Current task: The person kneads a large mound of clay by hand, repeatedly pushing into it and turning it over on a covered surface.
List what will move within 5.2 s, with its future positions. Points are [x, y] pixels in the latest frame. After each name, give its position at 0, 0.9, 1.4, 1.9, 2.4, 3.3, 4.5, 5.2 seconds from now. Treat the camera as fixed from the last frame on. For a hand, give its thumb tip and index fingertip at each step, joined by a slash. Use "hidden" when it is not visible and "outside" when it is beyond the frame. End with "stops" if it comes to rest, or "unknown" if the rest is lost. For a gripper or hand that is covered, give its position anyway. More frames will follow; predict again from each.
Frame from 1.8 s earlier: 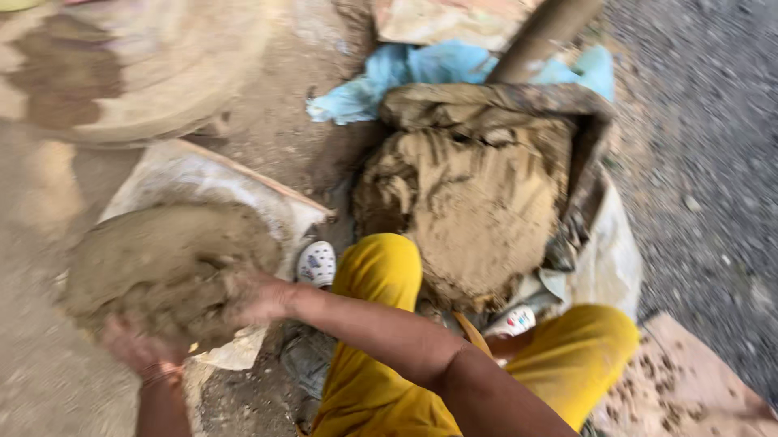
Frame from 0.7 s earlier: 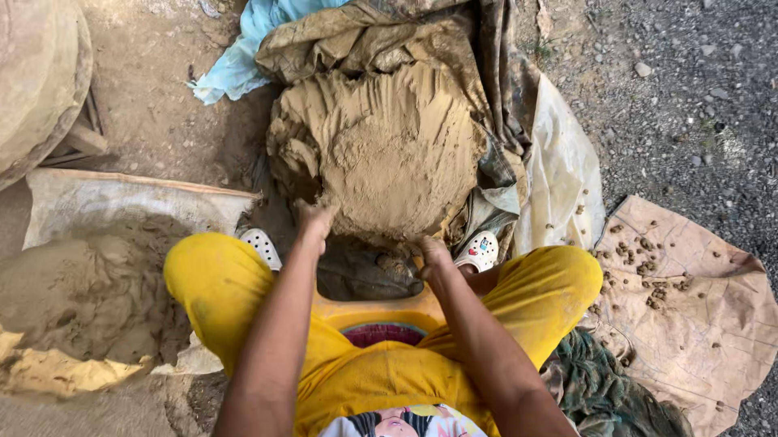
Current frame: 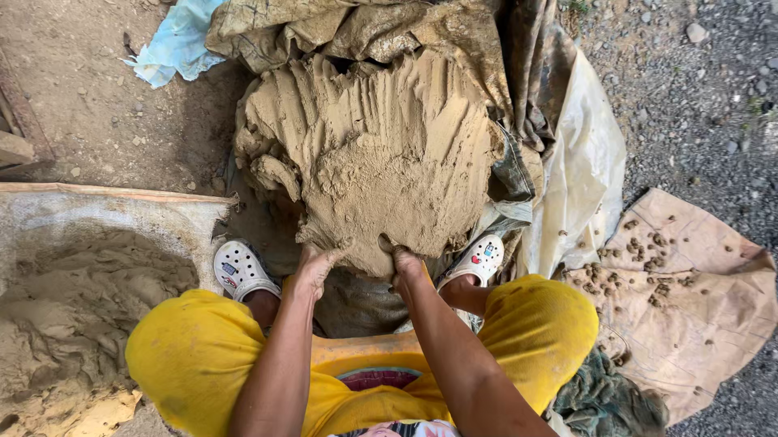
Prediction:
small rounded lump of clay: [359, 265] [365, 267] [355, 277] [369, 286] [376, 297] [380, 288] [425, 198] [417, 187]
left hand: [349, 247]/[320, 237] [368, 237]/[341, 233] [354, 249]/[349, 252] [365, 268]/[364, 270] [375, 253]/[368, 251] [380, 256]/[376, 255] [346, 211]/[361, 154] [387, 168]/[384, 129]
right hand: [380, 234]/[382, 237] [375, 249]/[370, 248] [377, 255]/[371, 255] [376, 262]/[366, 265] [373, 277]/[371, 278] [403, 261]/[407, 261] [482, 239]/[489, 203] [436, 208]/[444, 167]

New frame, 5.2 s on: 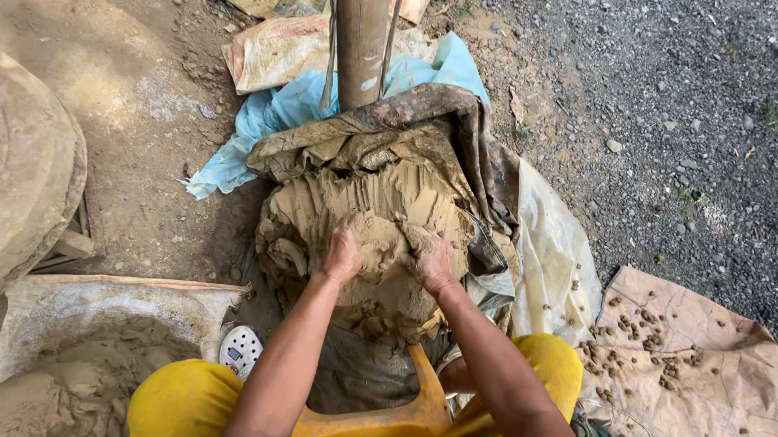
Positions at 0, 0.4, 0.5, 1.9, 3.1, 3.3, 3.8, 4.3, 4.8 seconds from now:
small rounded lump of clay: [383, 244] [382, 243] [383, 244] [378, 239] [375, 241] [370, 234] [374, 238] stops
left hand: [363, 239]/[358, 208] [390, 276]/[337, 213] [393, 281]/[344, 221] [366, 256]/[329, 219] [353, 222]/[299, 189] [297, 225]/[250, 193] [279, 250]/[276, 228] [338, 235]/[323, 223] [337, 238]/[335, 238]
right hand: [400, 259]/[401, 224] [399, 240]/[409, 220] [399, 240]/[409, 220] [412, 236]/[426, 216] [385, 306]/[378, 265] [390, 284]/[371, 257] [378, 305]/[378, 291] [360, 280]/[368, 271] [372, 299]/[364, 293]

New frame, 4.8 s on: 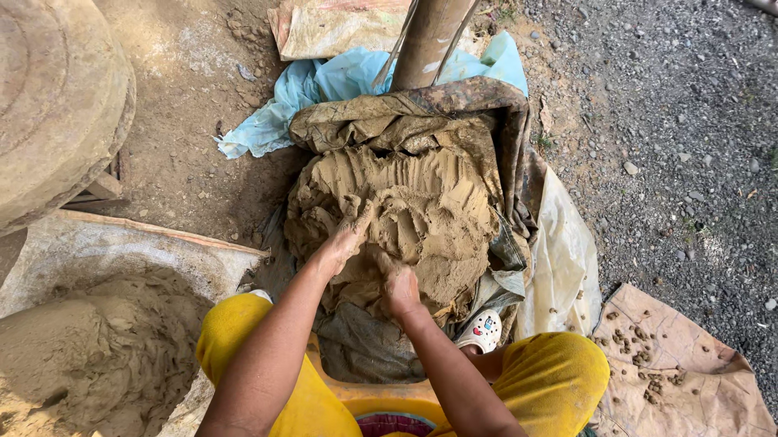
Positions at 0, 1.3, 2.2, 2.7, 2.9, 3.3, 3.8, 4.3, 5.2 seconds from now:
left hand: [368, 212]/[359, 214] [357, 231]/[345, 213] [392, 256]/[350, 204] [396, 255]/[350, 204] [387, 227]/[350, 197] [387, 235]/[353, 190] [382, 238]/[353, 193] [383, 240]/[347, 195] [387, 224]/[342, 200]
right hand: [390, 277]/[382, 271] [631, 319]/[628, 315] [417, 263]/[451, 209] [433, 216]/[443, 201] [436, 211]/[447, 196] [459, 235]/[484, 205] [445, 244]/[432, 222] [571, 266]/[578, 265] [414, 219]/[421, 208]

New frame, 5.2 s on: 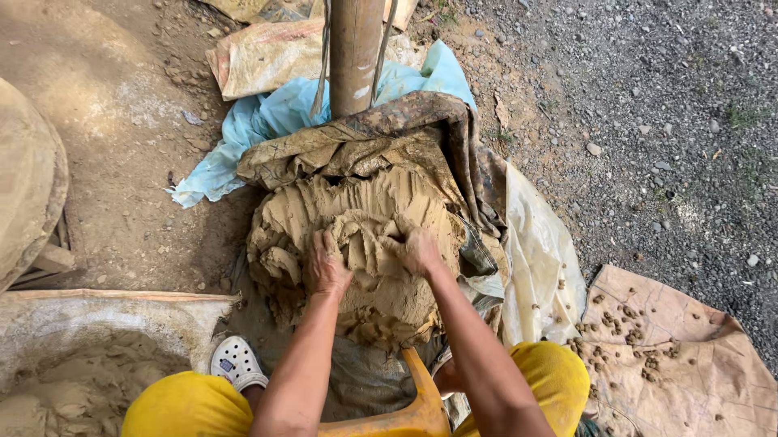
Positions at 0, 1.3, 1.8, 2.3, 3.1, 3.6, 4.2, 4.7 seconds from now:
small rounded lump of clay: [368, 243] [386, 274] [374, 246] [378, 237] [373, 226] [371, 219] [371, 223] [374, 225]
left hand: [361, 250]/[312, 232] [378, 247]/[352, 203] [353, 259]/[350, 221] [372, 271]/[343, 208] [339, 240]/[336, 213] [342, 244]/[342, 240] [343, 238]/[344, 239] [351, 226]/[349, 221]
right hand: [386, 243]/[393, 228] [411, 273]/[422, 228] [402, 249]/[403, 235] [388, 268]/[389, 248] [402, 235]/[410, 208] [425, 269]/[437, 256] [377, 254]/[368, 249] [379, 259]/[376, 258]

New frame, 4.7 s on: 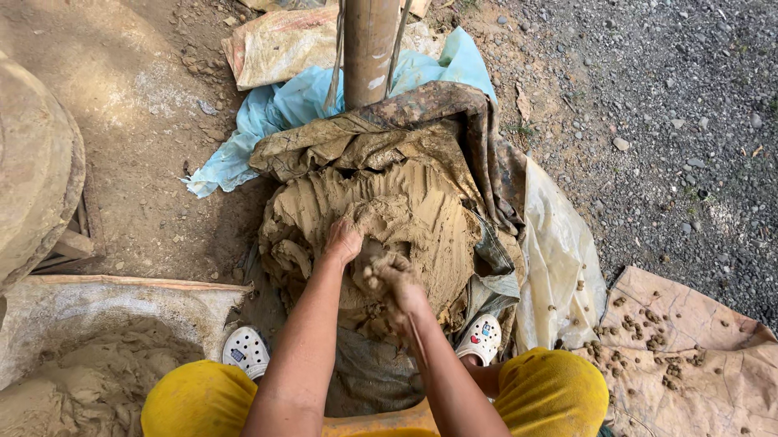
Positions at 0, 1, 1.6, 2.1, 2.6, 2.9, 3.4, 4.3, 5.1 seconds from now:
small rounded lump of clay: [383, 220] [372, 216] [385, 222] [372, 217] [385, 268] [372, 244] [380, 191] [376, 220] [377, 277]
left hand: [361, 220]/[359, 215] [353, 216]/[357, 228] [363, 227]/[356, 235] [360, 217]/[352, 218] [381, 303]/[348, 248] [354, 260]/[338, 244] [368, 235]/[344, 197] [342, 232]/[340, 208] [363, 306]/[347, 250]
right hand: [387, 255]/[384, 254] [388, 232]/[400, 228] [576, 317]/[576, 322] [386, 199]/[384, 186] [407, 302]/[430, 247] [386, 270]/[394, 220] [404, 220]/[410, 204] [408, 231]/[403, 201] [401, 296]/[400, 251]

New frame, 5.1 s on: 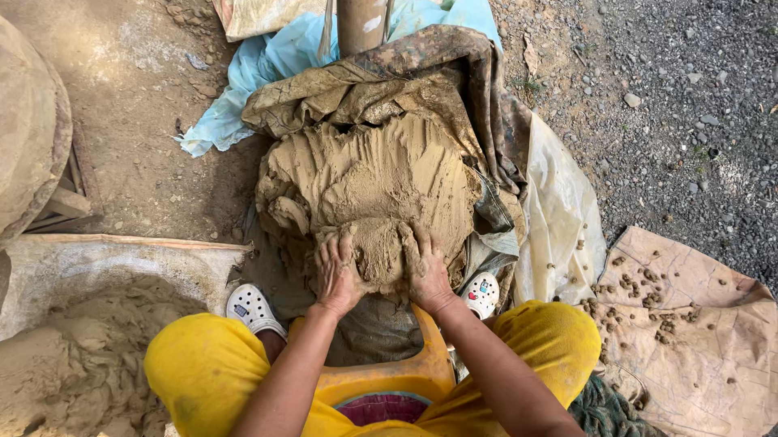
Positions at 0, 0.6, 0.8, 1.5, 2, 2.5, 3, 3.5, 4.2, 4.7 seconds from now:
small rounded lump of clay: [378, 251] [382, 180] [378, 208] [375, 200] [380, 190] stops
left hand: [364, 281]/[348, 225] [351, 176]/[347, 185] [368, 239]/[341, 186] [350, 202]/[344, 180] [352, 203]/[348, 172] [351, 195]/[341, 186] [342, 200]/[337, 183] [347, 206]/[339, 179] [340, 206]/[335, 183] [344, 208]/[334, 189]
right hand: [402, 270]/[401, 225] [404, 195]/[412, 177] [402, 219]/[402, 194] [402, 209]/[405, 180] [412, 211]/[421, 175] [346, 244]/[367, 218] [371, 248]/[376, 221] [373, 262]/[382, 234] [496, 241]/[492, 234] [628, 305]/[641, 301]

